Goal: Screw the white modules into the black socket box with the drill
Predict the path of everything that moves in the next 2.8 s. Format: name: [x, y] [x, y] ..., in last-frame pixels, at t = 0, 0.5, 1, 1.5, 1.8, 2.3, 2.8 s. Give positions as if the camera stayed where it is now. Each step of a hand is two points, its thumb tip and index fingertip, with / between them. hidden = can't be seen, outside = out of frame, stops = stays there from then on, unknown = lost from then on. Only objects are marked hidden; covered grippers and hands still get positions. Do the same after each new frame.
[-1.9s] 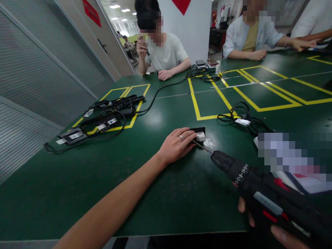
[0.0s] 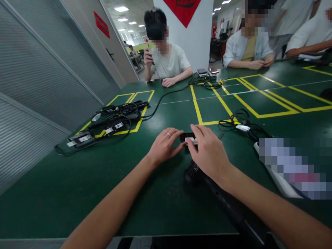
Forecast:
black socket box: [188, 139] [196, 138] [194, 139] [192, 139] [193, 139] [190, 141] [188, 143]
white module with blue switch: [191, 141] [192, 142] [190, 142] [191, 142] [193, 142] [191, 140] [194, 130]
left hand: [158, 144]/[160, 132] [125, 137]/[127, 134] [108, 153]/[113, 149] [105, 151]/[113, 143] [140, 139]/[144, 129] [162, 142]/[164, 138] [162, 145]/[161, 138]
right hand: [165, 140]/[166, 127] [164, 148]/[163, 140] [164, 148]/[163, 140] [167, 145]/[165, 137] [171, 142]/[170, 134] [171, 142]/[168, 136] [175, 135]/[173, 126]

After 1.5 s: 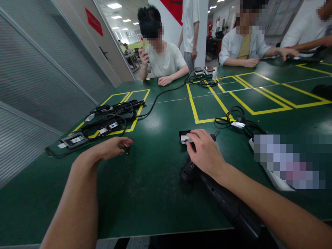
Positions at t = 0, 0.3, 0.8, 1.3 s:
white module with blue switch: [186, 139] [188, 139] [186, 137] [188, 127]
left hand: [100, 151]/[107, 143] [135, 138]/[139, 128] [157, 141]/[159, 136] [158, 143]/[157, 136]
right hand: [162, 143]/[160, 135] [166, 140]/[165, 133] [166, 140]/[163, 134] [170, 132]/[167, 124]

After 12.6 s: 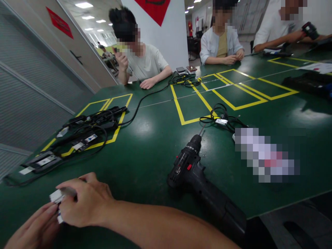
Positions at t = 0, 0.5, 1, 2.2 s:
black cordless drill: [195, 176] [195, 176] [195, 176] [256, 192]
black socket box: [67, 196] [109, 176] [145, 159] [172, 144]
white module with blue switch: [59, 209] [105, 183] [143, 162] [175, 146]

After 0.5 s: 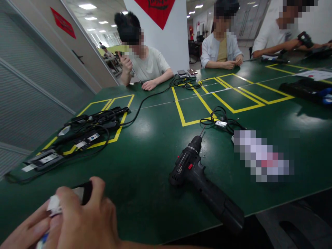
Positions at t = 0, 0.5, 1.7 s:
black cordless drill: [196, 174] [196, 174] [249, 188]
black socket box: [112, 175] [146, 159] [173, 145]
white module with blue switch: [109, 181] [144, 161] [175, 147]

